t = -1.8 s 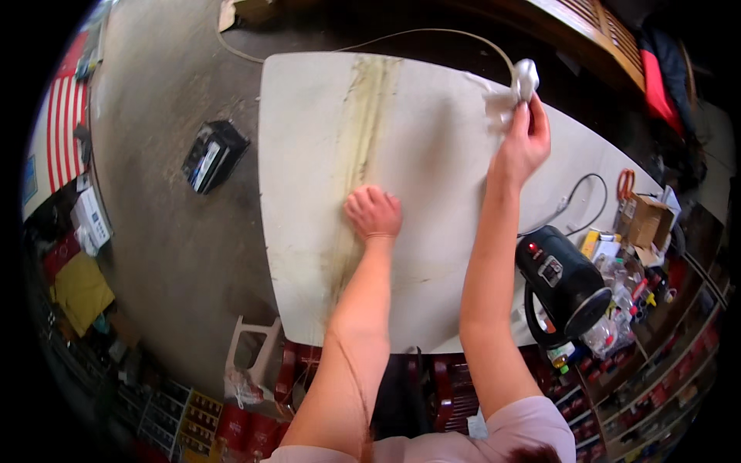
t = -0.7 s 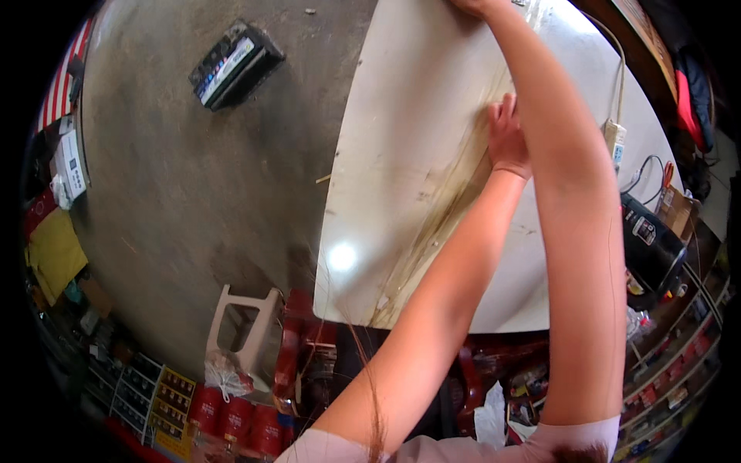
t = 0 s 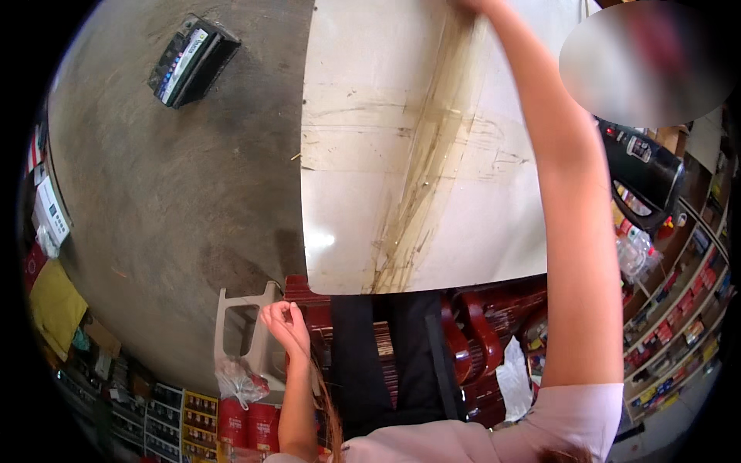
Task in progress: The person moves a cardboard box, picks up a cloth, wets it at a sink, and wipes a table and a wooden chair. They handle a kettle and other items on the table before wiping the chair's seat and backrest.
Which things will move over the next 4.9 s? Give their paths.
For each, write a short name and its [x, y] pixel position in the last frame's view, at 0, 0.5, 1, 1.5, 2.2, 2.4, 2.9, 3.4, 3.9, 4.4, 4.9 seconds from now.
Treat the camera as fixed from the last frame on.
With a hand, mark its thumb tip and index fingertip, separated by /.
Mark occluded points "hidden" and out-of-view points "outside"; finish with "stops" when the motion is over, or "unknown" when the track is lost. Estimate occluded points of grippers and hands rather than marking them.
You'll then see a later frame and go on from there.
small white wiping cloth: [390, 107] [404, 213] [476, 149] [337, 321] [399, 265] [533, 245] [350, 246] [299, 246] [360, 320] [384, 332] [408, 341]
left hand: [294, 306]/[291, 308] [329, 301]/[323, 302] [351, 303]/[350, 297] [314, 333]/[316, 330] [311, 322]/[314, 319] [301, 320]/[304, 317] [311, 331]/[313, 326] [250, 300]/[254, 296] [335, 305]/[331, 302] [466, 374]/[470, 371] [463, 369]/[467, 359]
right hand: outside [366, 242]/[394, 197] [428, 158]/[466, 123] [348, 308]/[337, 298] [396, 288]/[413, 250] [511, 251]/[535, 243] [317, 282]/[342, 242] [293, 270]/[286, 256] [363, 322]/[367, 317] [381, 336]/[381, 334] [408, 340]/[409, 345]

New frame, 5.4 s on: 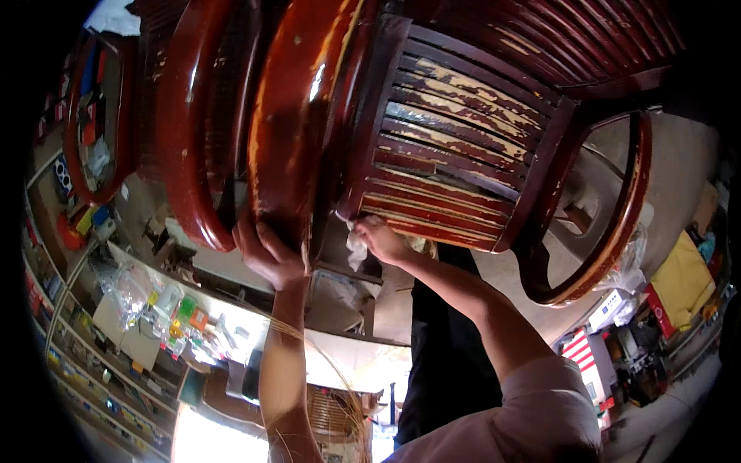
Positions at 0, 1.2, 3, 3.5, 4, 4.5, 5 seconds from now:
small white wiping cloth: [357, 245] [525, 196] [531, 97] [380, 215] [438, 171] outside outside
left hand: [269, 224]/[248, 207] [238, 222]/[237, 200] [251, 230]/[241, 211] [258, 215]/[249, 196] [265, 210]/[257, 191] [278, 217]/[264, 196] [283, 218]/[267, 198]
right hand: [359, 228]/[357, 222] [520, 207]/[522, 205] [541, 95]/[538, 93] [392, 224]/[391, 216] [450, 178]/[449, 166] outside outside

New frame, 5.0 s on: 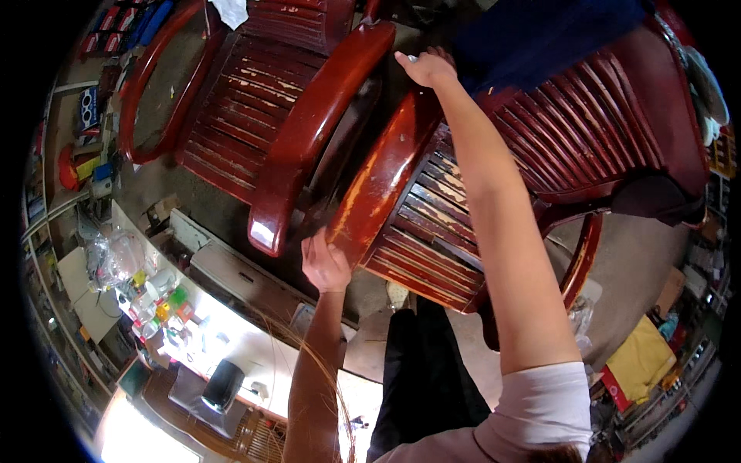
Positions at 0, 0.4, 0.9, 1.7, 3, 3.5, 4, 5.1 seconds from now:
small white wiping cloth: [411, 58] [398, 121] [376, 300] [581, 215] [578, 249] [518, 336] [523, 338] [502, 329]
left hand: [334, 244]/[324, 226] [322, 240]/[307, 225] [312, 222]/[307, 211] [356, 186]/[331, 166] [357, 181]/[329, 164] [366, 180]/[331, 155] [379, 357]/[368, 350] [378, 399]/[376, 396]
right hand: [395, 59]/[419, 55] [365, 162]/[377, 126] [379, 305]/[374, 299] [572, 210]/[594, 206] [568, 253]/[588, 237] [501, 337]/[530, 327] [512, 346]/[510, 334] [501, 331]/[501, 326]

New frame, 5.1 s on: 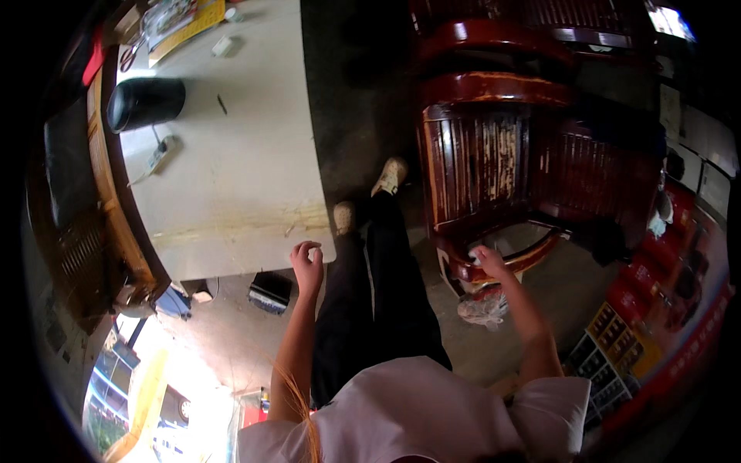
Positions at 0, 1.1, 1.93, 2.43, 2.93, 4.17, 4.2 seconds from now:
small white wiping cloth: [475, 253] [462, 27] [437, 111] [421, 106] [425, 104] [428, 54] [430, 56]
left hand: [318, 251]/[318, 246] [380, 154]/[381, 152] [447, 108]/[445, 110] [437, 89]/[423, 107] [440, 90]/[427, 103] [437, 47]/[430, 51] [438, 49]/[435, 55]
right hand: [475, 253]/[472, 252] [444, 41]/[437, 35] [456, 76]/[449, 66] [510, 89]/[514, 84] stops

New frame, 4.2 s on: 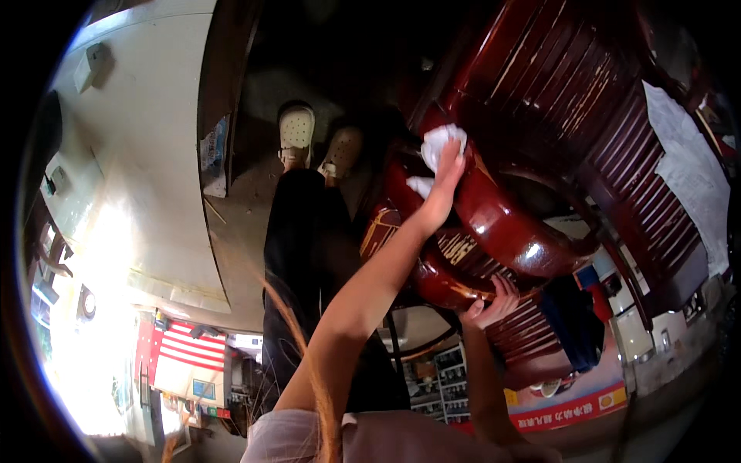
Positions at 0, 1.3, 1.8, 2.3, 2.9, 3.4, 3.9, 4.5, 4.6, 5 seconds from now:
small white wiping cloth: [441, 145] [425, 121] [417, 131] [445, 142] [493, 220] [489, 209] [467, 188] [435, 273] [467, 290] [558, 245]
left hand: [459, 153]/[450, 136] [447, 126]/[431, 107] [431, 123]/[445, 122] [439, 149]/[455, 138] [503, 200]/[476, 169] [477, 178]/[470, 165] [459, 170]/[455, 150] [450, 317]/[456, 278] [457, 333]/[471, 296] [445, 301]/[465, 274]
right hand: [481, 299]/[497, 276] [482, 299]/[497, 277] [481, 299]/[496, 275] [482, 295]/[495, 273] [479, 287]/[494, 271] [480, 291]/[493, 271] [482, 289]/[496, 269] [457, 291]/[444, 266] [476, 299]/[470, 275] [540, 237]/[559, 245]

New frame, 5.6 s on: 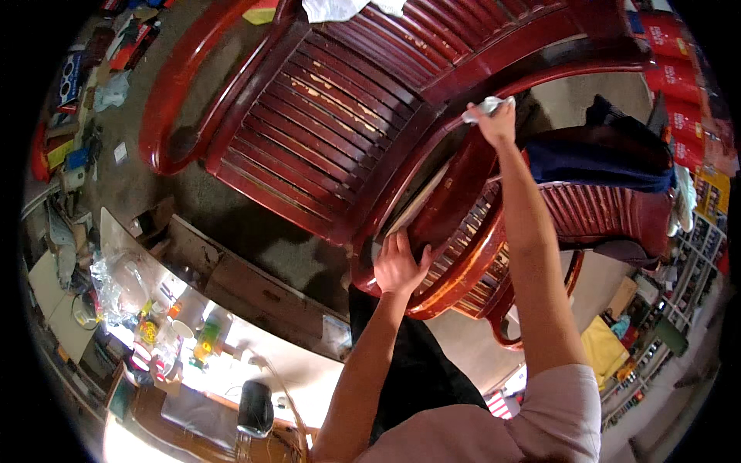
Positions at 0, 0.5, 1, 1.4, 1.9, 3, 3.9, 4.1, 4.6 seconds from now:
small white wiping cloth: [489, 109] [499, 112] [420, 205] [381, 173] [428, 123] [336, 230] [311, 50] [308, 49] [219, 174]
left hand: [428, 246]/[402, 225] [424, 250]/[402, 227] [374, 243]/[372, 216] [203, 65]/[192, 33] [194, 71]/[188, 31] [198, 70]/[192, 30] stops
right hand: [467, 107]/[505, 101] [480, 116]/[502, 104] [406, 238]/[411, 215] [411, 175]/[403, 175] [464, 112]/[457, 114] [346, 233]/[356, 225] [283, 45]/[310, 32] [280, 53]/[296, 35] [206, 188]/[206, 189]

